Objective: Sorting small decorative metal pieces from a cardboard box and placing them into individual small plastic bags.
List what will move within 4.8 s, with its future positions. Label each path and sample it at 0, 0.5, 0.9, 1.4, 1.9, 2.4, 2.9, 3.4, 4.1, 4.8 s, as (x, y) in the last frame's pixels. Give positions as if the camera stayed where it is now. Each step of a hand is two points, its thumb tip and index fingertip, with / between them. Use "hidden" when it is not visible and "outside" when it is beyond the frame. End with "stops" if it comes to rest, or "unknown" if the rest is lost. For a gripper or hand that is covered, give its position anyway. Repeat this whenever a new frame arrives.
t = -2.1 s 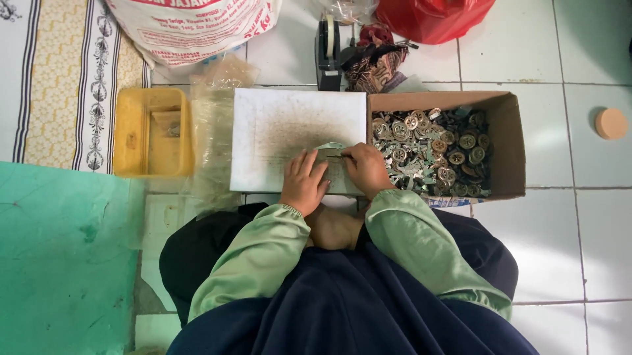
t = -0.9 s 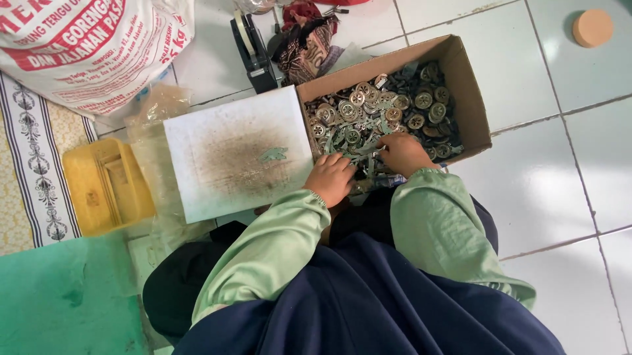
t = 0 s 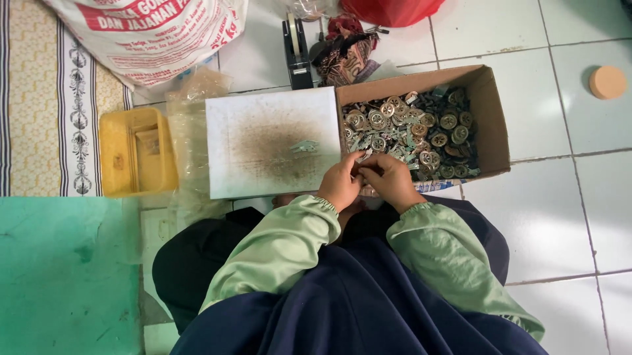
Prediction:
flat silver metal ornament: (363, 156) (312, 165) (299, 153) (306, 154) stops
flat silver metal ornament: hidden hidden hidden hidden hidden (370, 151) (359, 158) (313, 163) stops
left hand: (357, 176)/(361, 153) (303, 172)/(299, 159) (301, 174)/(297, 159) (353, 172)/(352, 163) (381, 187)/(361, 179) (378, 186)/(362, 178) (351, 176)/(350, 157) (308, 188)/(302, 169) (348, 191)/(344, 179) (376, 186)/(370, 176)
right hand: (362, 173)/(360, 164) (318, 175)/(316, 165) (310, 159)/(306, 154) (378, 156)/(372, 149) (365, 158)/(370, 150) (372, 155)/(372, 146) (369, 160)/(373, 156) (319, 167)/(319, 161) (362, 171)/(361, 164) (371, 142)/(367, 136)

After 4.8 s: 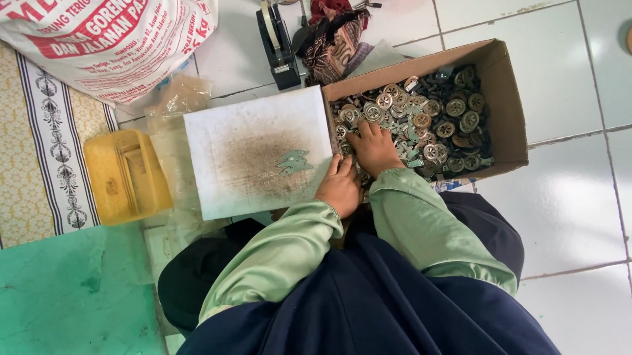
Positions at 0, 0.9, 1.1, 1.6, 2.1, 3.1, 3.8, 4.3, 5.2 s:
flat silver metal ornament: hidden (335, 157) (301, 179) (296, 173) stops
flat silver metal ornament: hidden hidden hidden hidden hidden hidden (385, 156) (314, 186) (301, 177)
left hand: (363, 189)/(357, 177) (322, 205)/(321, 194) (290, 208)/(285, 194) (297, 201)/(286, 179) (360, 195)/(355, 180) (374, 197)/(354, 187) (363, 205)/(356, 193) (299, 217)/(295, 202) (353, 203)/(351, 187)
right hand: (354, 142)/(349, 135) (346, 167)/(347, 161) (311, 183)/(310, 180) (304, 178)/(306, 173) (392, 158)/(387, 152) (373, 159)/(371, 153) (392, 160)/(390, 156) (324, 191)/(324, 188) (388, 163)/(382, 157)

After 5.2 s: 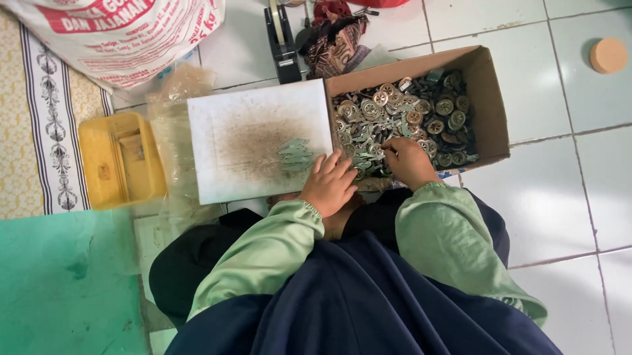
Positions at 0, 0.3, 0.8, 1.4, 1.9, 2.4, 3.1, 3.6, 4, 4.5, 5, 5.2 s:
flat silver metal ornament: hidden hidden hidden (365, 171) (307, 176) stops
flat silver metal ornament: hidden hidden hidden hidden hidden hidden hidden hidden (373, 146) (303, 142) stops
left hand: (356, 187)/(354, 171) (375, 184)/(364, 169) (376, 184)/(363, 170) (357, 196)/(361, 175) (300, 203)/(293, 183) (306, 200)/(298, 178) (380, 181)/(362, 178) (385, 184)/(366, 174) (371, 181)/(366, 172) (289, 161)/(288, 144) (301, 162)/(295, 148) (340, 184)/(334, 167)
right hand: (389, 149)/(383, 145) (383, 147)/(379, 145) (377, 148)/(378, 143) (370, 174)/(369, 168) (311, 182)/(307, 176) (307, 179)/(307, 175) (382, 153)/(379, 150) (374, 161)/(374, 157) (382, 149)/(380, 144) (308, 144)/(309, 140) (313, 142)/(311, 137) (344, 165)/(340, 159)

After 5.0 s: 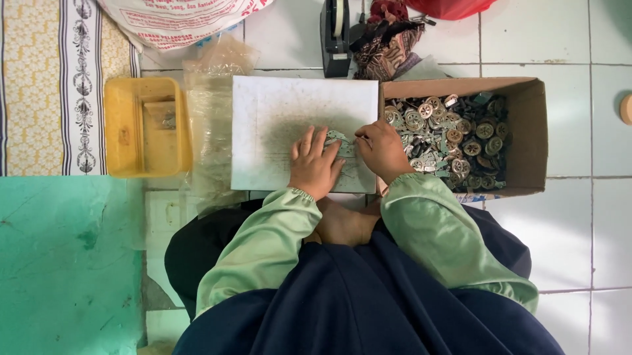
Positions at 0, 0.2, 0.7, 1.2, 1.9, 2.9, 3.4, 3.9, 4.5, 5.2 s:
flat silver metal ornament: hidden hidden hidden hidden (404, 153) (340, 137) (344, 136) (344, 136) (344, 136) hidden
flat silver metal ornament: hidden hidden hidden hidden hidden hidden hidden hidden (415, 169) (350, 137)
left hand: (344, 160)/(339, 143) (380, 190)/(377, 171) (415, 185)/(410, 171) (417, 187)/(398, 173) (394, 179)/(401, 166) (338, 164)/(336, 141) (422, 189)/(422, 176) (412, 184)/(407, 170) (404, 202)/(410, 186) (340, 159)/(343, 136)
right hand: (359, 141)/(357, 135) (386, 171)/(382, 163) (438, 157)/(437, 151) (418, 156)/(419, 153) (425, 155)/(423, 154) (357, 144)/(356, 138) (440, 156)/(440, 150) (424, 154)/(422, 149) (431, 174)/(430, 168) (362, 137)/(362, 133)

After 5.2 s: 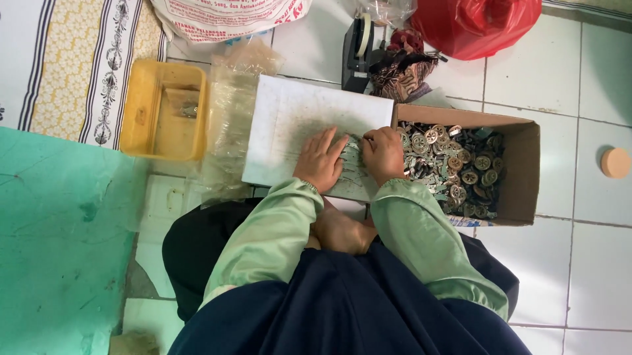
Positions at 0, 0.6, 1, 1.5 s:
right hand: (365, 140)/(366, 136) (367, 147)/(368, 142) (369, 149)/(370, 143) (370, 153)/(371, 146)

